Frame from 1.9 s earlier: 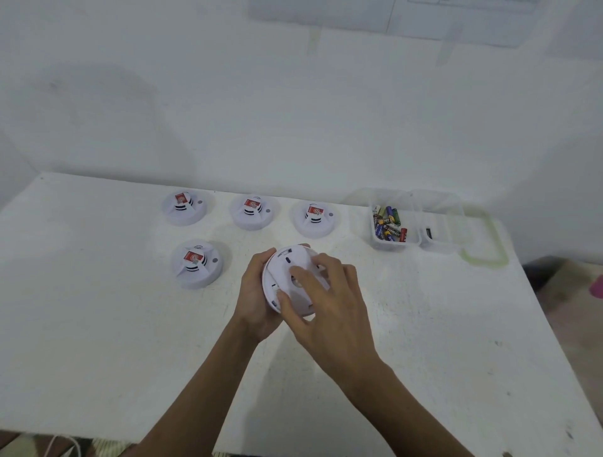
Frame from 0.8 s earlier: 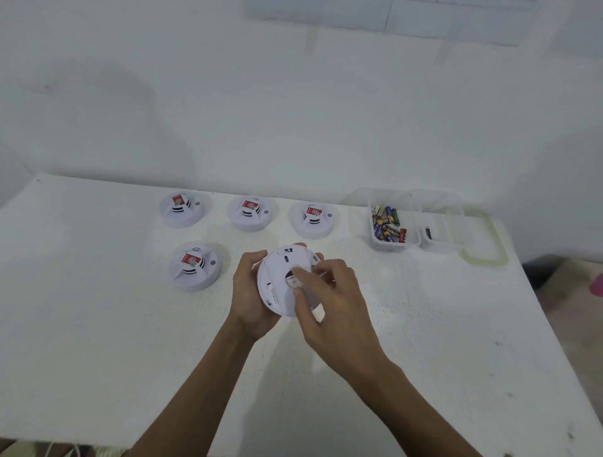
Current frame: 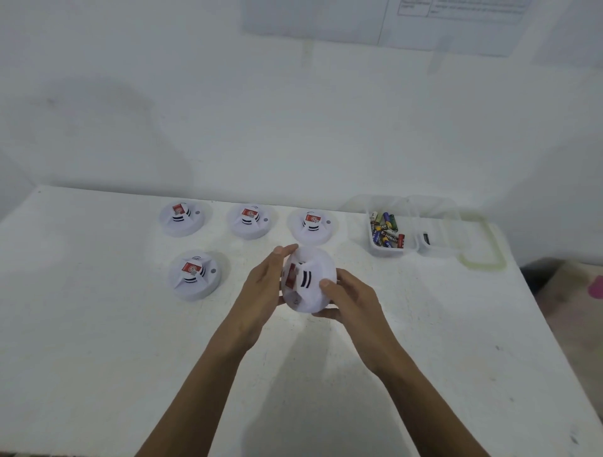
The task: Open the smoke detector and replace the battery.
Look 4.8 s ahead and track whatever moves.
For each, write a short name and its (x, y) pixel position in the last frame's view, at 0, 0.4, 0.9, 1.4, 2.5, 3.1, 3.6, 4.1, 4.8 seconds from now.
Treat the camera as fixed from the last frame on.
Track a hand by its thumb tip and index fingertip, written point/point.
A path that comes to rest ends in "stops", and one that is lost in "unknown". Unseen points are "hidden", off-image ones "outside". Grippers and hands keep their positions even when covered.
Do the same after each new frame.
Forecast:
white round smoke detector: (309, 279) (318, 270) (318, 271) (315, 273) (315, 269) (315, 271) stops
left hand: (286, 250)/(299, 245) (286, 260)/(292, 248) (291, 267)/(297, 252) (288, 267)/(293, 254) (275, 251)/(294, 252) (254, 241)/(288, 254) (255, 246)/(288, 257) stops
right hand: (320, 280)/(312, 270) (347, 271)/(334, 258) (347, 269)/(334, 252) (345, 271)/(334, 252) (343, 266)/(336, 247) (343, 268)/(334, 249) stops

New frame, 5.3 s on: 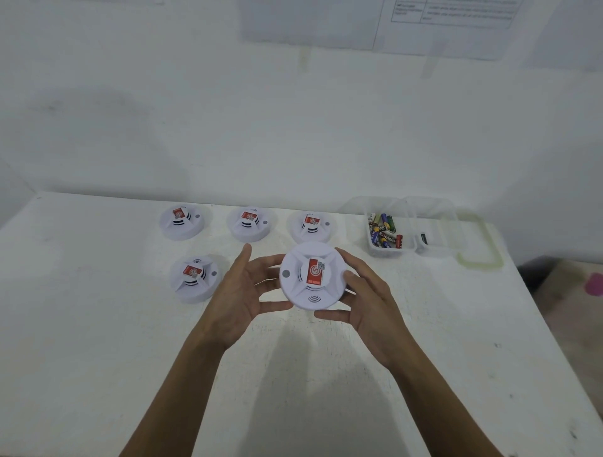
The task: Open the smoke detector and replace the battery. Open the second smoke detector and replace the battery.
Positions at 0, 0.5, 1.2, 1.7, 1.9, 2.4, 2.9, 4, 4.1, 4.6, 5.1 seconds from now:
white round smoke detector: (314, 275) (309, 275) (278, 269) (271, 277) (271, 277) (266, 276) (266, 276) hidden hidden hidden hidden
white round smoke detector: (196, 277) (196, 277) (196, 277) (196, 277) (196, 277) (196, 277) (195, 278) (251, 265) (254, 264) (292, 278) (296, 286)
white plastic mounting plate: hidden hidden hidden hidden hidden hidden hidden hidden (261, 263) (294, 276) (300, 288)
left hand: (251, 248)/(287, 260) (248, 247)/(283, 259) (248, 263)/(256, 253) (247, 275)/(258, 267) (247, 274)/(259, 271) (227, 271)/(235, 263) (175, 270)/(175, 260) (232, 245)/(250, 240) (245, 245)/(265, 247) (263, 257)/(309, 254) (263, 265)/(303, 257)
right hand: (342, 272)/(333, 253) (336, 271)/(329, 253) (302, 270)/(300, 262) (293, 275)/(289, 277) (294, 277)/(290, 286) (275, 261)/(277, 253) (215, 271)/(213, 279) (267, 259)/(261, 240) (275, 263)/(264, 248) (291, 282)/(306, 262) (269, 300)/(309, 253)

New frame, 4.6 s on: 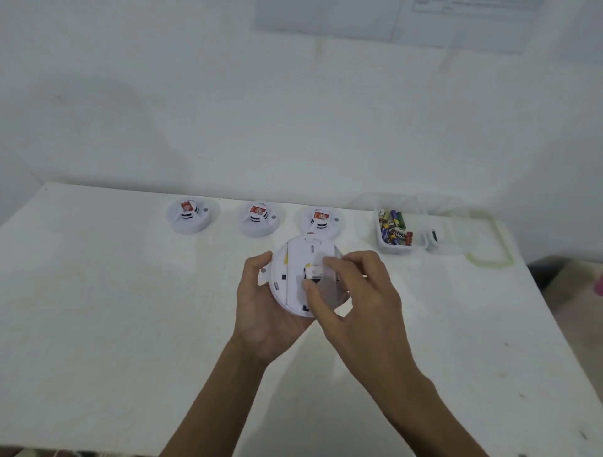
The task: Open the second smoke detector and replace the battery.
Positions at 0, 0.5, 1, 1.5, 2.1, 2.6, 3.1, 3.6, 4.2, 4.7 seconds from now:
white round smoke detector: (307, 275) (310, 283) (304, 282) (305, 282) (306, 275) (300, 279) (288, 268) (293, 271) (296, 276) (302, 278)
white plastic mounting plate: (312, 274) (333, 299) (321, 298) (320, 293) (323, 284) (325, 269) (361, 275) (352, 324) (361, 338) (361, 338)
black Eveready AA battery: hidden hidden hidden hidden hidden hidden (291, 277) (295, 280) (298, 285) (302, 287)
black Eveready AA battery: hidden hidden hidden hidden hidden hidden (293, 287) (297, 289) (300, 294) (302, 297)
left hand: (278, 253)/(324, 251) (277, 261)/(318, 254) (270, 260)/(307, 251) (273, 264)/(308, 251) (277, 247)/(303, 240) (269, 259)/(305, 245) (272, 242)/(296, 236) (278, 247)/(302, 239) (281, 252)/(304, 243) (275, 256)/(310, 247)
right hand: (310, 280)/(323, 260) (286, 297)/(326, 250) (281, 295)/(321, 245) (283, 292)/(324, 248) (292, 287)/(331, 249) (299, 275)/(335, 241) (364, 279)/(355, 269) (348, 317)/(358, 333) (356, 310)/(359, 303) (312, 289)/(320, 280)

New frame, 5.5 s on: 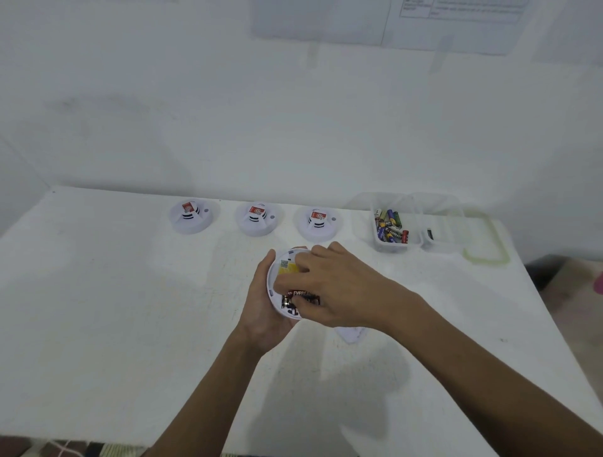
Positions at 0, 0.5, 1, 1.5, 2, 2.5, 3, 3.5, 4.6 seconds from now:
white round smoke detector: (299, 283) (299, 285) (292, 270) (294, 267) (294, 268) (290, 268) (316, 260) (372, 253) (385, 249)
black Eveready AA battery: (301, 295) (305, 294) (325, 276) (330, 281) (334, 286) (331, 289) (383, 261) (467, 215) hidden
black Eveready AA battery: (293, 304) (293, 297) (292, 290) (296, 287) (294, 288) (297, 285) (349, 259) (458, 215) hidden
left hand: (275, 255)/(310, 255) (275, 257)/(311, 257) (268, 248)/(305, 247) (276, 242)/(298, 237) (277, 248)/(294, 234) (273, 247)/(282, 237) (298, 235)/(315, 229) (364, 226)/(367, 228) (382, 222)/(377, 227)
right hand: (293, 293)/(284, 289) (290, 294)/(285, 287) (311, 276)/(310, 274) (306, 282)/(313, 282) (305, 274)/(311, 275) (301, 271)/(315, 274) (354, 251)/(359, 247) (453, 218)/(451, 213) (447, 215)/(445, 220)

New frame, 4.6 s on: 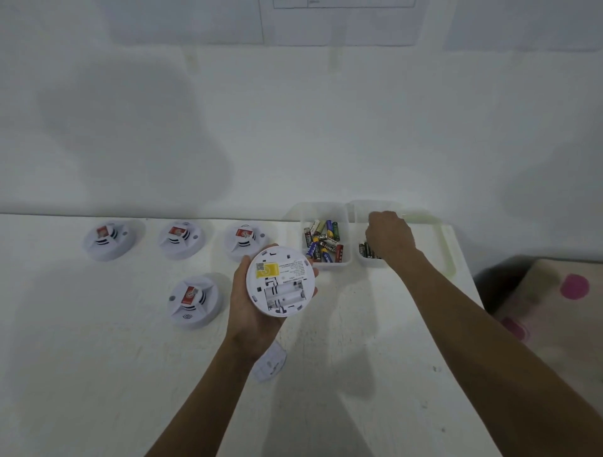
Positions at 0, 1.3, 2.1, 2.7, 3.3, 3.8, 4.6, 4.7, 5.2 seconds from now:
white round smoke detector: (281, 281) (270, 277) (264, 275) (257, 281) (211, 294) (182, 304) (183, 307) (179, 308) (181, 297)
black and silver AA battery: hidden hidden hidden (313, 232) (210, 289) (174, 307) (181, 311) (176, 314) (181, 303)
black and silver AA battery: hidden hidden (313, 229) (324, 217) (232, 289) (219, 294) (200, 302) (196, 304) (171, 312)
left hand: (260, 256)/(286, 250) (250, 258)/(284, 248) (244, 258)/(278, 248) (234, 263)/(274, 252) (184, 275)/(217, 268) (163, 285)/(181, 282) (164, 281)/(182, 282) (166, 280)/(193, 276) (149, 278)/(191, 266)
right hand: (380, 227)/(378, 233) (322, 223)/(323, 218) (312, 231)/(313, 233) (316, 221)/(320, 219) (210, 297)/(202, 279) (187, 316)/(170, 300) (217, 317)/(172, 311) (199, 326)/(167, 311) (163, 320)/(165, 303)

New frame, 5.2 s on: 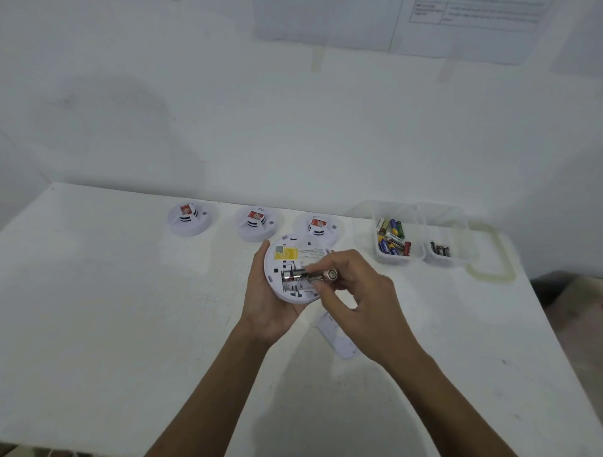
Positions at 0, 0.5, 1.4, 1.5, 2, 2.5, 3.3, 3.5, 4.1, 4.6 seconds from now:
white round smoke detector: (298, 269) (298, 259) (297, 249) (297, 247) (300, 248) (299, 259) (290, 267) (291, 269) (290, 265) (295, 264)
white plastic mounting plate: (337, 334) (337, 334) hidden hidden hidden hidden (336, 325) (337, 327) (349, 274) (303, 262)
black and silver AA battery: (298, 274) (300, 267) (300, 255) (300, 254) (300, 257) (297, 269) (291, 276) (293, 276) (292, 273) hidden
black and silver AA battery: (322, 275) (316, 274) (301, 265) (301, 264) (303, 267) (301, 278) (292, 285) (294, 287) (294, 282) hidden
left hand: (271, 249)/(308, 242) (267, 238)/(312, 231) (265, 229)/(308, 220) (267, 228)/(305, 218) (268, 227)/(308, 222) (269, 237)/(311, 232) (275, 245)/(306, 237) (275, 246)/(307, 238) (280, 239)/(309, 234) (268, 252)/(289, 240)
right hand: (316, 281)/(316, 267) (312, 274)/(324, 266) (305, 279)/(315, 263) (310, 273)/(317, 260) (291, 279)/(295, 256) (298, 293)/(295, 267) (324, 325)/(347, 312) (328, 322)/(346, 310) (332, 277)/(352, 285) (279, 270)/(302, 250)

